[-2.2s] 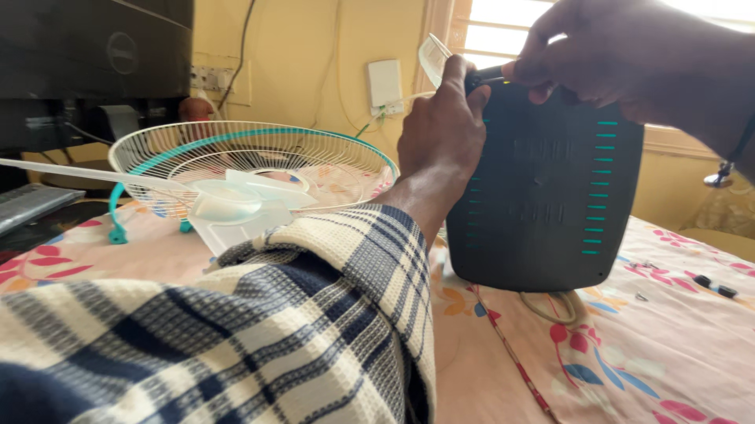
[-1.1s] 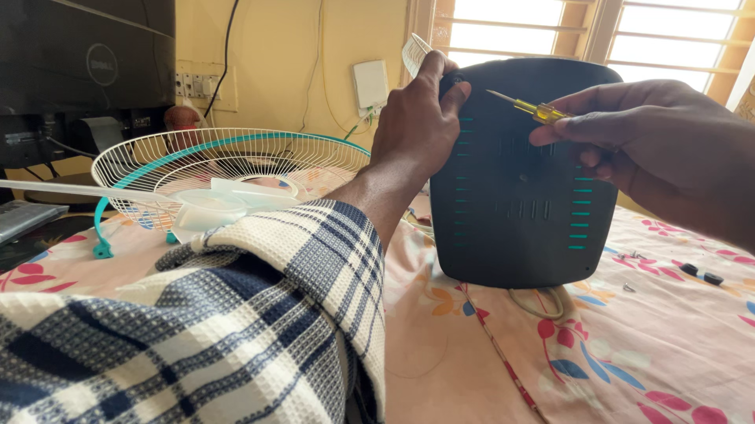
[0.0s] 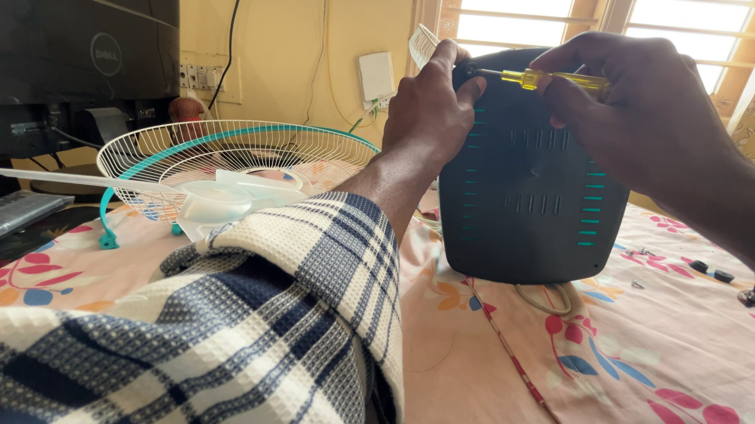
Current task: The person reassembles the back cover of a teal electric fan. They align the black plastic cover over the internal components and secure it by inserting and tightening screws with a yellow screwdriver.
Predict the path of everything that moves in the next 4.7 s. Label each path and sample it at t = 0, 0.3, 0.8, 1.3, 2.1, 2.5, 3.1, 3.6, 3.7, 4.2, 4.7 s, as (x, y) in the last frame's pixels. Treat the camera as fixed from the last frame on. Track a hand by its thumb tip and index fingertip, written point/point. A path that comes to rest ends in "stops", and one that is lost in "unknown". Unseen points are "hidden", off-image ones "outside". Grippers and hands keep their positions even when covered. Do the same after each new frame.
yellow screwdriver: (543, 80) (539, 73) (535, 47) (524, 52) (505, 66) (505, 70) (520, 90) (623, 136) (646, 140) (727, 218) (664, 229)
left hand: (478, 84)/(464, 67) (479, 82)/(463, 64) (478, 84)/(462, 64) (476, 84)/(460, 64) (478, 83)/(463, 63) (478, 86)/(463, 69) (479, 86)/(461, 70) (473, 78)/(456, 70) (474, 81)/(456, 65) (485, 141)/(431, 81) (494, 191)/(482, 194)
right hand: (547, 85)/(541, 71) (550, 88)/(540, 63) (538, 73)/(531, 48) (528, 76)/(521, 59) (541, 55)/(544, 47) (539, 83)/(523, 77) (528, 78)/(524, 102) (625, 123)/(592, 143) (646, 128)/(611, 147) (686, 219)/(682, 217) (629, 231)/(637, 231)

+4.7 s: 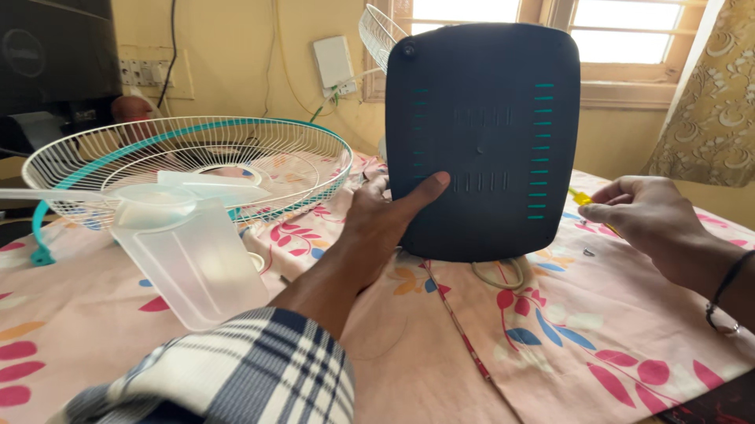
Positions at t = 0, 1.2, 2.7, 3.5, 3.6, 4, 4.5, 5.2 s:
small black rubber foot: (642, 236) (642, 236) (621, 225) (595, 168) (582, 144) (542, 154) (492, 167) hidden
small silver screw: (587, 252) hidden hidden hidden (515, 177) (488, 139) (492, 165) hidden
left hand: (442, 179)/(436, 181) (616, 241)/(605, 240) (577, 236)/(597, 224) (534, 183)/(527, 183) (504, 170)/(499, 170) (476, 139)/(467, 137) (488, 157)/(472, 152) (495, 170)/(487, 176)
right hand: (582, 209)/(591, 208) (645, 210)/(644, 208) (616, 238)/(620, 234) (599, 171)/(597, 173) (588, 147)/(585, 150) (501, 143)/(496, 141) (501, 173)/(498, 165) (508, 178)/(500, 175)

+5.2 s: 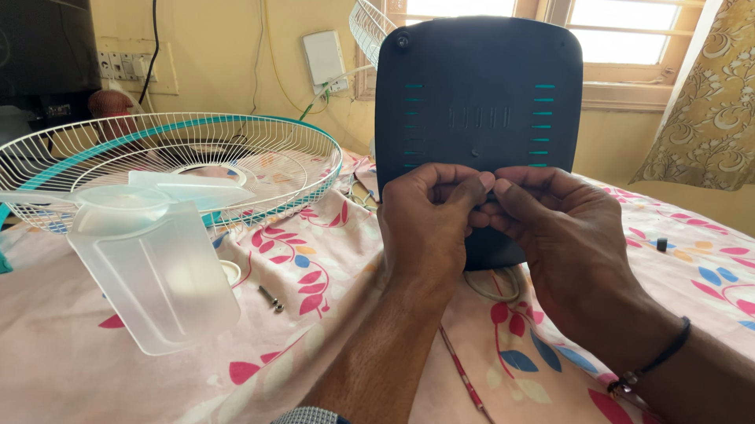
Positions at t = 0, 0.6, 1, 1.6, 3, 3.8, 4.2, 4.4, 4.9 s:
small black rubber foot: hidden hidden hidden (491, 180) (477, 175) (493, 182) (496, 184) (494, 186) (503, 172)
left hand: (491, 175)/(482, 181) (487, 179)/(477, 182) (489, 180)/(481, 186) (487, 180)/(485, 183) (477, 175)/(468, 174) (490, 180)/(490, 182) (489, 184)/(489, 186) (488, 183)/(487, 187) (490, 165)/(491, 181)
right hand: (505, 184)/(496, 181) (497, 188)/(489, 181) (498, 188)/(489, 184) (509, 184)/(500, 183) (501, 188)/(489, 174) (504, 186)/(495, 182) (503, 187)/(491, 183) (503, 186)/(490, 183) (519, 175)/(499, 175)

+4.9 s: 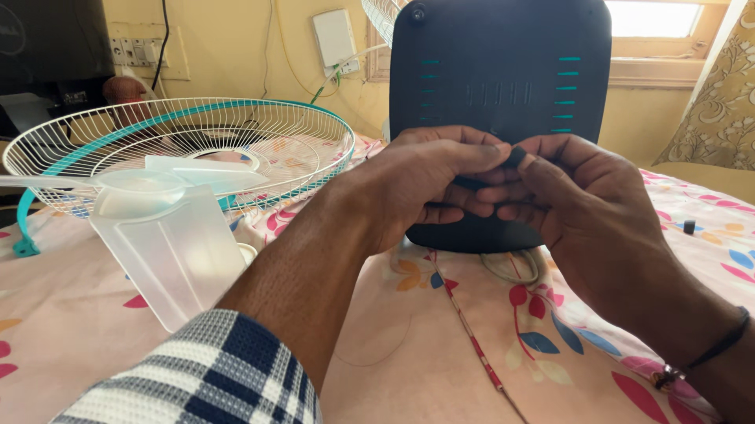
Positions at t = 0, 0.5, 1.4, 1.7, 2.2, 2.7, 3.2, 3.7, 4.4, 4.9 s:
table fan with black base cover: (495, 124) (495, 124) (505, 134) (514, 134) (527, 108) (536, 95) (536, 97) (537, 99) (541, 102) (531, 87)
small black rubber foot: (516, 157) (527, 153) (518, 173) (498, 192) (484, 198) (460, 212) (456, 214) (454, 213) (452, 212) (439, 200)
left hand: (502, 149)/(503, 166) (518, 134)/(508, 171) (450, 186)/(446, 182) (443, 176)/(441, 190) (438, 145)/(449, 168) (440, 149)/(452, 158) (437, 149)/(452, 159) (438, 149)/(455, 158) (442, 151)/(458, 160) (436, 162)/(450, 153)
right hand: (532, 159)/(512, 160) (550, 151)/(528, 153) (523, 178)/(524, 187) (502, 196)/(500, 202) (488, 204)/(487, 210) (466, 222)/(470, 216) (465, 222)/(473, 215) (466, 222)/(473, 218) (460, 211)/(471, 221) (442, 191)/(454, 205)

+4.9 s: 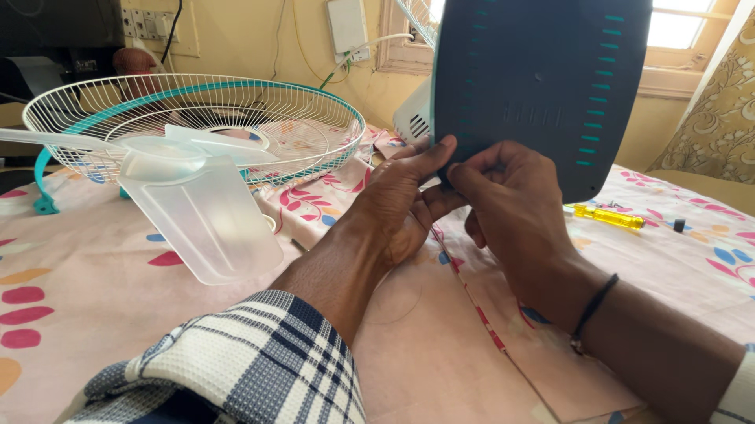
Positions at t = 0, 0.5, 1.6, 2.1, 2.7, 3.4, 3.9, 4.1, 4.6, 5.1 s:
table fan with black base cover: (538, 78) (531, 74) (499, 101) (504, 84) (502, 85) (507, 81) (519, 80) (521, 77) (527, 75) (520, 78)
yellow screwdriver: (602, 216) (602, 216) (602, 216) (624, 202) (664, 188) (746, 84) (552, 122) (555, 123) (551, 134) (542, 149)
small black rubber foot: (448, 174) (440, 172) (414, 185) (413, 171) (413, 170) (414, 168) (426, 171) (429, 171) (438, 169) (431, 170)
small silver screw: hidden (443, 168) (414, 183) (413, 169) (413, 169) (414, 167) (427, 170) (431, 169) (439, 168) (431, 169)
left hand: (449, 140)/(461, 136) (441, 135)/(444, 125) (414, 154)/(418, 142) (414, 138)/(420, 128) (412, 139)/(417, 128) (414, 136)/(416, 128) (422, 135)/(438, 142) (427, 134)/(439, 140) (434, 131)/(447, 132) (424, 134)/(432, 138)
right hand: (453, 166)/(461, 180) (447, 175)/(457, 187) (637, 226)/(640, 226) (592, 228)/(599, 220) (632, 206)/(631, 210) (673, 121)/(666, 95) (528, 156)/(523, 144) (544, 156)/(534, 147) (554, 161)/(543, 157) (542, 165)/(529, 165)

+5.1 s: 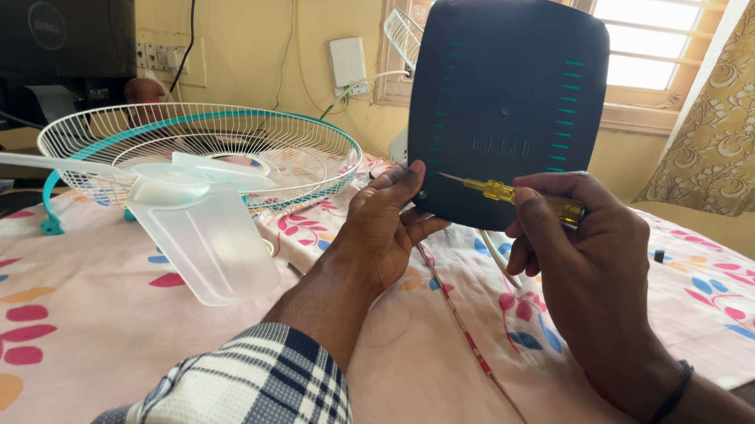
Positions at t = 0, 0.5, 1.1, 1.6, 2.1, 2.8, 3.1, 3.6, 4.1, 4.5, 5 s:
table fan with black base cover: (505, 112) (504, 115) (507, 114) (508, 119) (527, 124) (515, 97) (518, 91) (514, 104) (527, 109) (522, 95) (516, 98)
yellow screwdriver: (512, 194) (493, 211) (493, 209) (484, 210) (500, 210) (482, 200) (483, 193) (482, 204) (509, 204) (492, 201) (494, 191)
small black rubber foot: (422, 197) (420, 199) (422, 198) (423, 200) (435, 189) (430, 189) (434, 180) (432, 196) (445, 196) (439, 181) (437, 184)
small silver screw: (422, 196) (420, 196) (423, 196) (424, 198) (437, 189) (432, 186) (436, 178) (434, 195) (447, 194) (441, 179) (439, 181)
left hand: (416, 163)/(424, 165) (417, 164)/(423, 167) (418, 164)/(426, 169) (422, 166)/(429, 170) (426, 165)/(438, 165) (428, 142)/(454, 159) (431, 133)/(455, 151) (432, 150)/(450, 166) (447, 165)/(459, 168) (428, 149)/(444, 157) (425, 151)/(446, 158)
right hand: (525, 196)/(514, 195) (503, 211)/(499, 213) (500, 212)/(500, 212) (484, 213)/(494, 209) (502, 210)/(510, 210) (474, 192)/(488, 190) (465, 194)/(485, 187) (464, 198)/(486, 196) (488, 201)/(516, 181) (479, 211)/(489, 186) (479, 187)/(504, 193)

